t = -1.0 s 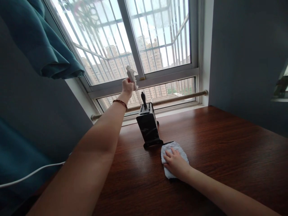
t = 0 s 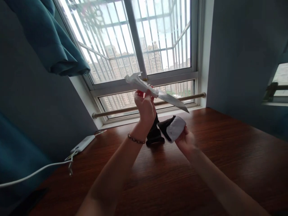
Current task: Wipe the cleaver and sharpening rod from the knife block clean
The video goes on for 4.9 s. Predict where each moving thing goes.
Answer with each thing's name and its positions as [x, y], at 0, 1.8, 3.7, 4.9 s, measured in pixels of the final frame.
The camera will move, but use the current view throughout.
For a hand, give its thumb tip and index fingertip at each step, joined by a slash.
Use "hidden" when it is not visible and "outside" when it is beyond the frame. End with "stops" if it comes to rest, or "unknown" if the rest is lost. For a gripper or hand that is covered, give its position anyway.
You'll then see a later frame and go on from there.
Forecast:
steel cleaver with white-wrapped handle: [162, 96] [170, 138] [169, 144] [176, 139]
white cloth with black backing: [173, 128] [181, 141] [177, 139] [169, 146]
left hand: [151, 90]/[147, 88] [174, 162]/[171, 159] [174, 164]/[170, 164] [173, 168]/[172, 164]
right hand: [183, 126]/[178, 121] [184, 138]/[181, 135] [179, 145]/[177, 136] [170, 153]/[167, 145]

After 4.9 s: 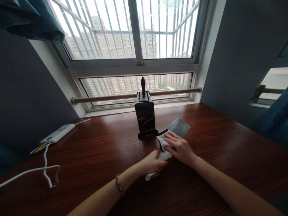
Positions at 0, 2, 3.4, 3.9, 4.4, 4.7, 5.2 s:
steel cleaver with white-wrapped handle: [173, 133] [167, 134] [165, 135] [170, 144] [164, 128] [171, 135] [169, 139]
white cloth with black backing: [165, 140] [184, 127] [164, 147] [179, 127] [181, 134] [182, 139] [186, 136]
left hand: [169, 163]/[167, 159] [169, 160]/[165, 157] [168, 161]/[165, 157] [170, 167]/[168, 165] [152, 148]/[153, 145] [149, 143]/[150, 140] [158, 150]/[154, 152]
right hand: [166, 147]/[162, 139] [187, 126]/[185, 123] [169, 146]/[162, 140] [180, 130]/[179, 124] unknown

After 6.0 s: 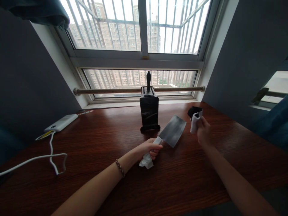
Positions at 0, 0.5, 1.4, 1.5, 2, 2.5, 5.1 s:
steel cleaver with white-wrapped handle: [169, 136] [170, 137] [173, 139] [171, 142] [173, 142] [171, 138] [166, 134]
white cloth with black backing: [195, 118] [178, 129] [170, 136] [175, 130] [186, 123] [188, 130] [176, 132]
right hand: [196, 120]/[193, 119] [176, 131]/[173, 126] [171, 139]/[164, 134] [175, 133]/[169, 128] [189, 123]/[186, 119] [186, 123]/[187, 123] [175, 136]/[170, 131]

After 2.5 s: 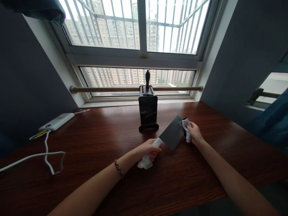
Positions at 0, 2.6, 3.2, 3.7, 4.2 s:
steel cleaver with white-wrapped handle: [169, 137] [165, 133] [165, 134] [166, 134] [170, 140]
white cloth with black backing: [186, 129] [174, 131] [176, 125] [173, 132] [181, 124]
right hand: [185, 123]/[186, 122] [173, 135]/[169, 130] [177, 131]/[172, 124] [170, 137]/[165, 131] [179, 125]/[177, 119]

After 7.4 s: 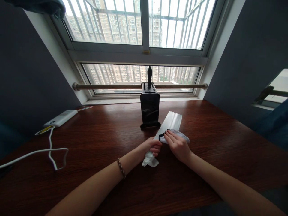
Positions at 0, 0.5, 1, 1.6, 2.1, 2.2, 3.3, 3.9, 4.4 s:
steel cleaver with white-wrapped handle: [166, 128] [168, 126] [170, 123] [168, 122] [170, 134] [170, 131] [173, 135] [172, 136] [170, 135]
white cloth with black backing: [174, 137] [177, 135] [186, 131] [198, 127] [202, 122] [167, 145] [171, 139] [174, 136] [188, 135]
right hand: [169, 140]/[163, 135] [174, 141]/[165, 137] [188, 121]/[182, 122] [204, 118]/[196, 118] [196, 122]/[192, 121] [170, 138]/[166, 135] [168, 140]/[164, 133] [171, 136]/[169, 129] [189, 126]/[188, 127]

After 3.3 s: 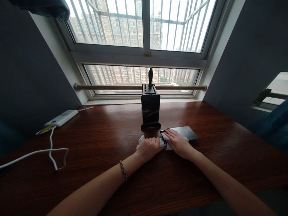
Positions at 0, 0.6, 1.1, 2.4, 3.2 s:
steel cleaver with white-wrapped handle: [173, 135] [172, 136] [170, 135] [168, 128] [168, 128]
white cloth with black backing: [171, 139] [174, 137] [188, 136] [168, 145] [179, 130]
left hand: [163, 146]/[157, 144] [164, 147]/[157, 144] [163, 146]/[156, 143] [158, 142]/[154, 141] [161, 141]/[155, 140]
right hand: [168, 140]/[164, 133] [171, 137]/[169, 130] [189, 127]/[187, 128] [171, 138]/[168, 136] [184, 126]/[185, 124]

